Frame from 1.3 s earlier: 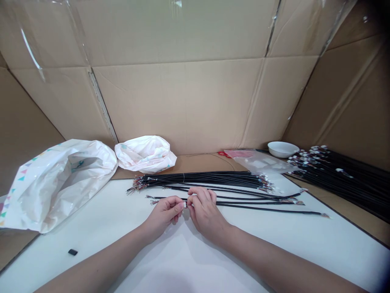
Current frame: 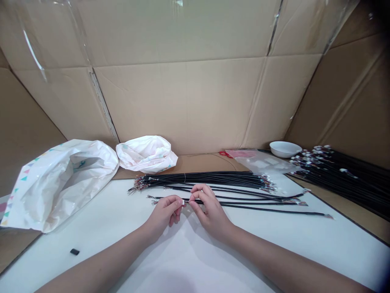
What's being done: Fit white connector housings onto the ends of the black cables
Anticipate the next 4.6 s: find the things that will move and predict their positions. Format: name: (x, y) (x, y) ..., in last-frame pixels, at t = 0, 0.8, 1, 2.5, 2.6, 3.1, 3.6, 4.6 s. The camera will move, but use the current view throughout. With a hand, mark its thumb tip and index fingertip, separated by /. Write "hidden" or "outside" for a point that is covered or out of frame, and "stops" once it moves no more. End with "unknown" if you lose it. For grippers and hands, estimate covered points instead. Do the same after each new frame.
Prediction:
black cable: (200, 207) (196, 211) (196, 211) (200, 215) (199, 214) (194, 212) (193, 212) (197, 214)
right hand: (193, 199)/(191, 204) (192, 202)/(192, 209) (192, 202)/(191, 209) (191, 204)/(192, 208) (192, 205)/(192, 209) (193, 205)/(191, 210) stops

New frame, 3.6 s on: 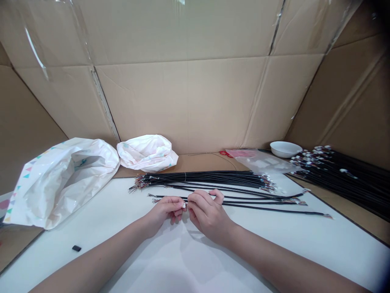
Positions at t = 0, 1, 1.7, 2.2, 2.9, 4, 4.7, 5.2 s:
black cable: (193, 211) (197, 212) (194, 211) (193, 210) (195, 211) (255, 239) (257, 241) (254, 237)

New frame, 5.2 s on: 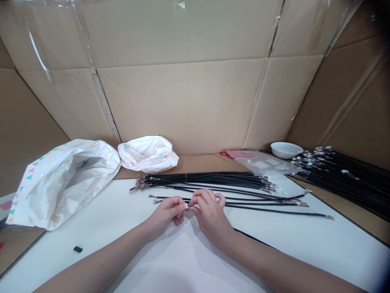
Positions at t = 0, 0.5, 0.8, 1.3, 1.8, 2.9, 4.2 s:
black cable: (255, 238) (196, 209) (196, 209) (251, 237) (250, 234) (254, 237) (264, 239)

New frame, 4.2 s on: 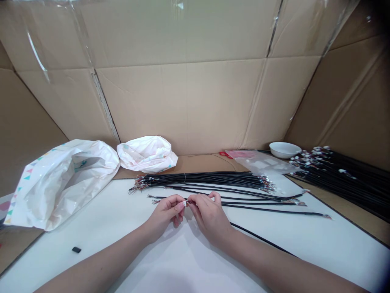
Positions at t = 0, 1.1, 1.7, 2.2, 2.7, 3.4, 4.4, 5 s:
black cable: (262, 238) (208, 213) (204, 209) (203, 212) (194, 218) (193, 215) outside hidden
white connector housing: (185, 203) (187, 205) (187, 207) (188, 208) (191, 217) (187, 213) (275, 119) hidden
left hand: (186, 203)/(185, 209) (190, 199)/(189, 209) (191, 203)/(184, 217) (192, 202)/(186, 218) (192, 212)/(189, 229) (188, 206)/(182, 223) (163, 185)/(164, 195) (164, 185)/(165, 196)
right hand: (193, 201)/(188, 204) (207, 219)/(202, 224) (207, 216)/(198, 217) (199, 216)/(203, 224) (206, 222)/(203, 233) (196, 216)/(197, 226) outside (362, 220)/(338, 205)

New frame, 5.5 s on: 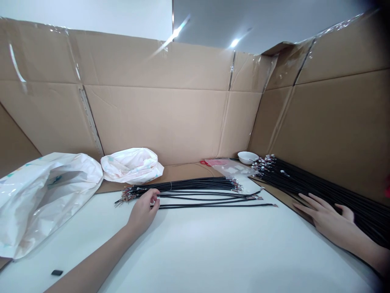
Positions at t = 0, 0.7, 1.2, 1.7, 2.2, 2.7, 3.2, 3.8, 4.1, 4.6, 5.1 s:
black cable: (206, 204) (206, 204) (209, 204) (206, 200) (204, 199) (199, 237) (201, 241) (208, 240) (203, 233) (201, 234) (202, 236)
white connector housing: hidden hidden hidden hidden hidden hidden hidden (173, 191) (175, 195) (172, 199) (170, 202)
left hand: (158, 199)/(159, 197) (161, 207)/(163, 208) (158, 203)/(161, 204) (169, 209)/(175, 207) (138, 182)/(143, 185) (144, 182)/(146, 190) (155, 190)/(154, 192) (174, 202)/(173, 202) (173, 201)/(174, 206) (174, 203)/(170, 199) (172, 201)/(171, 204)

